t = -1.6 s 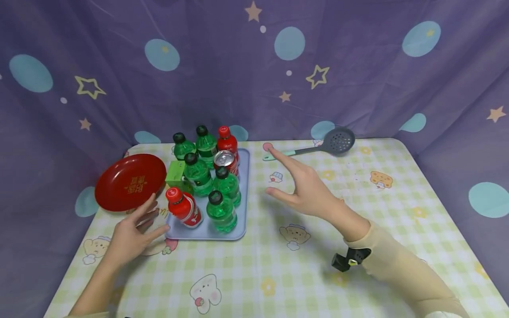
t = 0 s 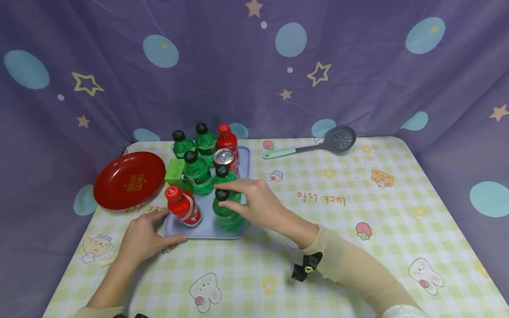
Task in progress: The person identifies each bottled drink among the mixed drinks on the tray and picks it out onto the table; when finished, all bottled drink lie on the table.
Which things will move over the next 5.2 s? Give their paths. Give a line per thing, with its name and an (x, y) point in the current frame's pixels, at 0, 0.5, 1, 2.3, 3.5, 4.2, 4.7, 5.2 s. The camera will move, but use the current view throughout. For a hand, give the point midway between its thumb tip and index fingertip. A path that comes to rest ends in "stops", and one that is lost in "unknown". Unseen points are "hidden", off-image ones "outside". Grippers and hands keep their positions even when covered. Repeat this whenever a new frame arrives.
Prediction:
green bottle with black cap: (227, 211) (248, 193) (274, 169) (292, 154) stops
right hand: (211, 196) (237, 175) (264, 151) (287, 136) (282, 136) (238, 138) (192, 159) (166, 183)

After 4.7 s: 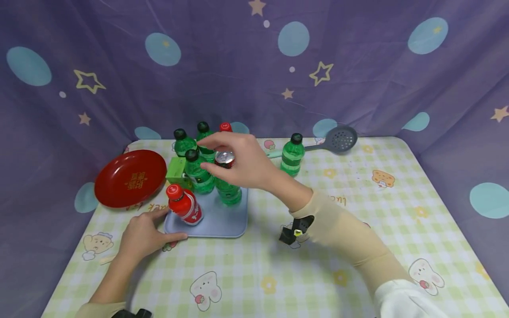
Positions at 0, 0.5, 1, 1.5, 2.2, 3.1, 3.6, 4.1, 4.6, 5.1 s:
red bottle with red cap: (184, 205) (184, 205) (184, 205) (182, 204) (181, 203) (185, 206) (223, 207) (263, 189) (303, 174) (324, 159)
right hand: (194, 157) (168, 181) (167, 188) (167, 194) (168, 203) (173, 206) (212, 207) (252, 190) (293, 172) (316, 156)

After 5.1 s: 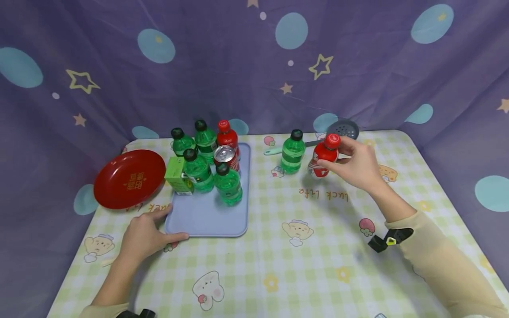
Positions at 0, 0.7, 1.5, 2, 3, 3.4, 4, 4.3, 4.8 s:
right hand: (317, 153) (318, 145) (316, 144) (317, 136) (263, 123) (239, 145) (221, 169) (219, 176) (217, 179)

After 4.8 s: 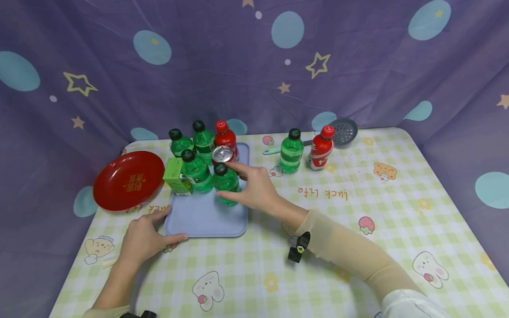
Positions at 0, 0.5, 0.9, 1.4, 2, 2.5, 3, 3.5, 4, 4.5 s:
green bottle with black cap: (226, 184) (227, 184) (229, 182) (249, 177) (282, 176) (311, 167) (341, 158) (356, 148) stops
right hand: (215, 179) (216, 180) (220, 178) (239, 173) (275, 170) (308, 162) (337, 153) (352, 142) stops

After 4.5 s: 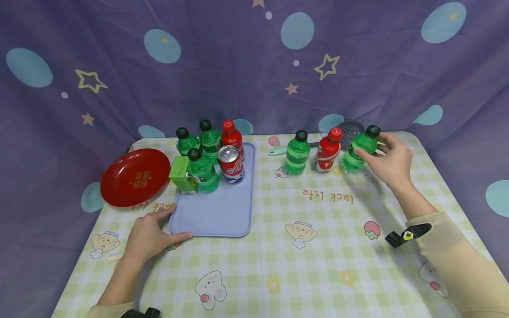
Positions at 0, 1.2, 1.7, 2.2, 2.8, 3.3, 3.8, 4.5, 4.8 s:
right hand: (358, 142) (355, 144) (357, 136) (338, 103) (269, 95) (229, 111) (223, 127) stops

